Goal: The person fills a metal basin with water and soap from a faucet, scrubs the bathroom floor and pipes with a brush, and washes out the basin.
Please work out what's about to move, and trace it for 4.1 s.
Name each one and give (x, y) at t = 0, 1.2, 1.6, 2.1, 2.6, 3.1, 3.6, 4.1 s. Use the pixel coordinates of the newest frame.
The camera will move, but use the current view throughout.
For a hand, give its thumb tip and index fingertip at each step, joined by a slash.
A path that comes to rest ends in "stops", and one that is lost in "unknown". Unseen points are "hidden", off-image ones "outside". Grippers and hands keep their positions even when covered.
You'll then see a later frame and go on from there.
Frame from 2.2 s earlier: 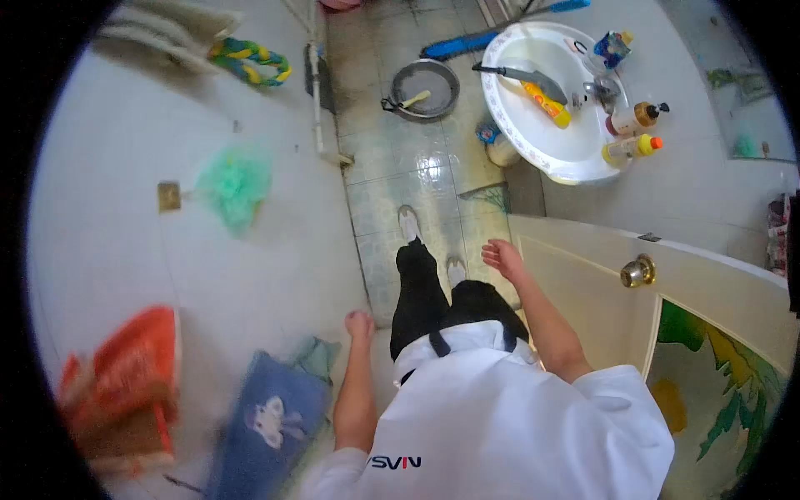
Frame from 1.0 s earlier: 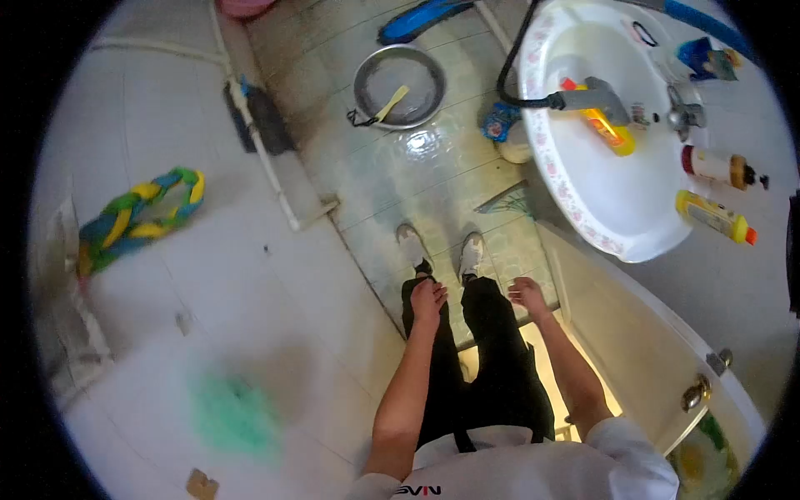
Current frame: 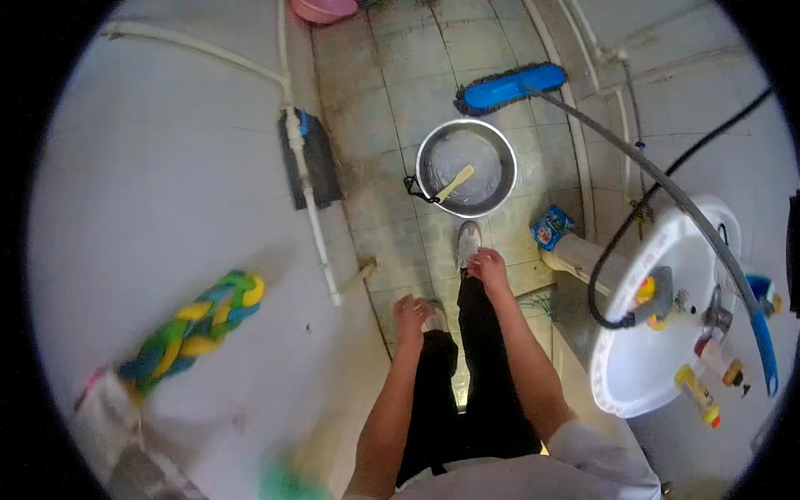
pale yellow scrub brush with black cord: (454, 184) (454, 184) (451, 166) (446, 141) (352, 159) (348, 155) (368, 167) (370, 166)
black plastic mesh panel: (310, 159) (310, 159) (310, 159) (310, 159) (310, 159) (310, 159) (303, 151) (276, 178)
left hand: (412, 297)/(412, 296) (378, 177)/(383, 172) (375, 187)/(376, 180) (358, 203)/(360, 195) (339, 246)/(341, 238) (340, 233)/(329, 225) (305, 193)/(296, 191) (256, 200)/(252, 202)
right hand: (480, 254)/(478, 249) (389, 146)/(386, 142) (465, 160)/(470, 155) (437, 151)/(438, 143) (355, 165)/(353, 162) (353, 166)/(342, 156) (373, 172)/(364, 169) (376, 170)/(367, 161)

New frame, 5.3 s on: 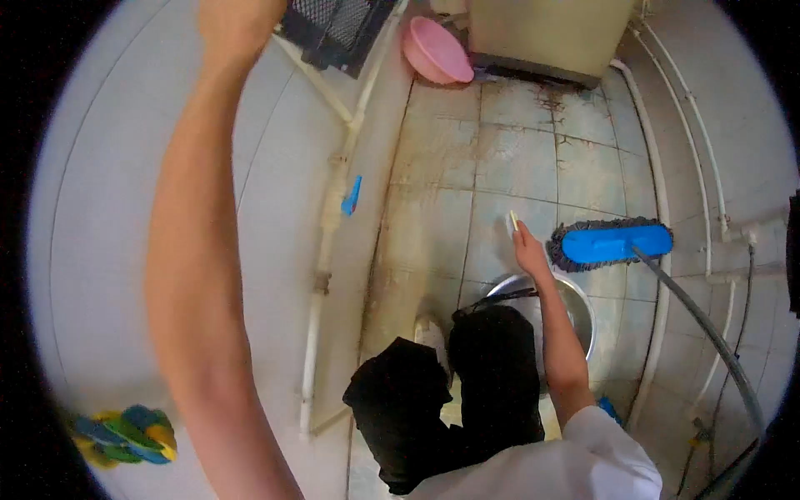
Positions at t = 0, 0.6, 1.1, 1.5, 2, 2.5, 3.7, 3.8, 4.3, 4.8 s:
pale yellow scrub brush with black cord: (518, 230) (534, 224) (407, 260) (350, 309) (368, 284) (376, 305) (449, 238) (499, 257) (543, 307) (376, 259)
round metal basin: (540, 322) (540, 322) (540, 322) (540, 322) (540, 322) (540, 322) (540, 322) (530, 328) (511, 315) (496, 299)
black plastic mesh panel: (335, 25) (375, 69) (370, 173) stops
left hand: outside (364, 35)/(353, 32) (401, 345)/(400, 338) (373, 406)/(371, 377) (365, 403)/(359, 369) (354, 403)/(354, 365) (435, 331)/(437, 334) (469, 341)/(465, 338) (453, 327)/(452, 325) (407, 329)/(410, 331)
right hand: (518, 233)/(520, 220) (531, 227)/(536, 217) (400, 245)/(397, 245) (346, 313)/(350, 296) (357, 294)/(363, 288) (364, 313)/(370, 315) (441, 249)/(443, 241) (488, 263)/(490, 256) (535, 309)/(539, 308) (368, 260)/(363, 258)

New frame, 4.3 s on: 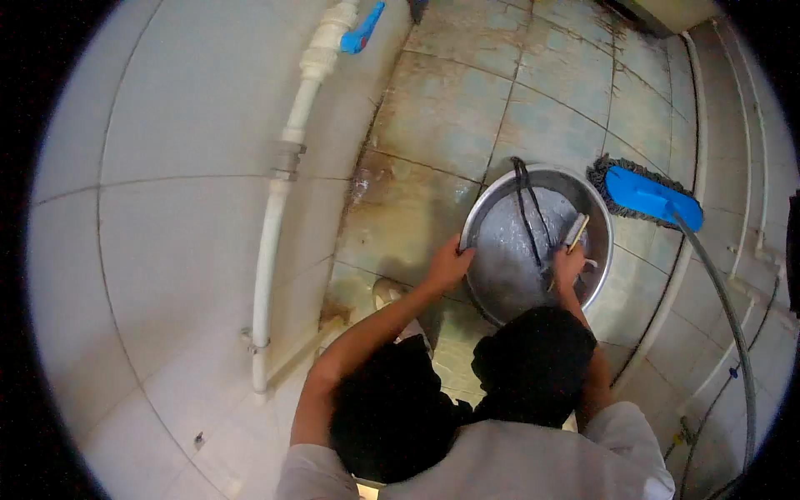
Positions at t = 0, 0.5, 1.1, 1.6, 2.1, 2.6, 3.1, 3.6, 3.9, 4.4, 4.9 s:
pale yellow scrub brush with black cord: (572, 245) (390, 134) (343, 138) (286, 153) (293, 204) (330, 110) (377, 120) (397, 78) (405, 64) (379, 96) (378, 90)
round metal basin: (536, 245) (526, 220) stops
left hand: (471, 249)/(468, 245) (412, 246)/(414, 247) (365, 453)/(361, 412) (379, 427)/(380, 377) (378, 425)/(379, 373) (369, 415)/(370, 357) (371, 417)/(370, 357) (344, 411)/(341, 353) (330, 396)/(330, 332) (421, 361)/(423, 247) (345, 350)/(340, 252)
right hand: (564, 244)/(568, 245) (378, 134)/(367, 130) (333, 120)/(331, 113) (297, 185)/(294, 163) (306, 195)/(311, 171) (324, 128)/(330, 126) (363, 126)/(369, 127) (383, 100)/(390, 101) (382, 113)/(390, 111) (369, 117)/(380, 101) (366, 101)/(389, 81)

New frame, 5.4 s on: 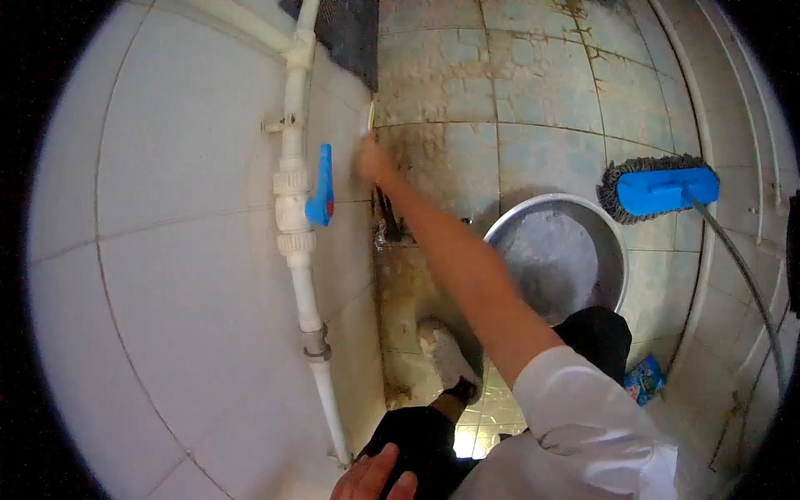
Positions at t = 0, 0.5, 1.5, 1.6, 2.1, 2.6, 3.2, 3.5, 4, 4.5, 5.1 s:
pale yellow scrub brush with black cord: (371, 135) (368, 199) (359, 167) (356, 161) (358, 131) (321, 132) (275, 134) (306, 206) (347, 264) (352, 296) (381, 316)
left hand: outside/(413, 467) (406, 495)/(382, 446) (381, 483)/(344, 420) (386, 493)/(343, 429) (364, 464)/(339, 436) outside/(364, 450) outside/(365, 471) outside/(385, 466) outside/(398, 465) outside/(426, 471) outside/(423, 487)
right hand: (358, 175)/(371, 146) (356, 191)/(367, 164) (352, 184)/(362, 155) (352, 184)/(361, 153) (346, 164)/(354, 139) (326, 205)/(327, 159) (317, 209)/(311, 196) (322, 221)/(316, 195) (346, 276)/(353, 249) (348, 304)/(351, 298) (382, 305)/(375, 326)

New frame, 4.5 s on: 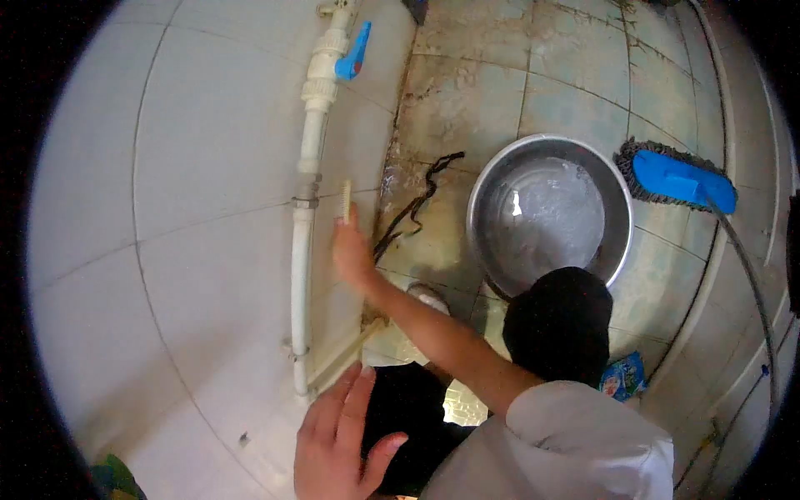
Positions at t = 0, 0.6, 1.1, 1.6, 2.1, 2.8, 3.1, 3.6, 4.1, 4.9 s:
pale yellow scrub brush with black cord: (348, 215) (372, 246) (377, 185) (376, 242) (388, 165) (382, 227) (399, 252) (407, 230) (411, 189) (405, 229)
left hand: (399, 442)/(370, 385) (389, 461)/(364, 408) (362, 456)/(344, 415) (357, 446)/(337, 397) (355, 443)/(334, 390) (350, 445)/(332, 394) (343, 449)/(321, 403) (342, 462)/(321, 418) (350, 479)/(330, 438) (371, 498)/(350, 460)
right hand: (342, 221)/(346, 218) (375, 235)/(364, 254) (378, 200)/(369, 214) (374, 221)/(377, 225) (374, 202)/(378, 212) (377, 237)/(382, 233) (392, 247)/(398, 246) (398, 236)/(405, 230) (405, 197)/(402, 191) (400, 237)/(396, 235)

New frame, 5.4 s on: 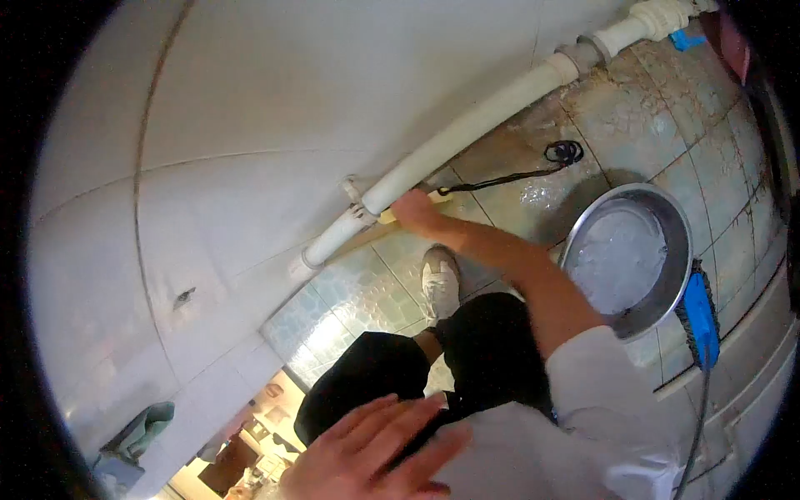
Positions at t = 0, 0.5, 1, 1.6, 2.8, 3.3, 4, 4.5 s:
pale yellow scrub brush with black cord: (410, 206) (434, 201) (502, 157) (619, 115) (711, 174) (650, 279) (648, 257) (643, 264)
left hand: (446, 483)/(442, 417) (375, 457)/(357, 396) (368, 430)/(356, 367) unknown
right hand: (406, 208)/(406, 206) (421, 196)/(417, 192) (499, 165)/(498, 165) (598, 122)/(600, 121) (707, 162)/(698, 173) (643, 276)/(642, 280) (613, 190)/(602, 188) (628, 255)/(629, 257)

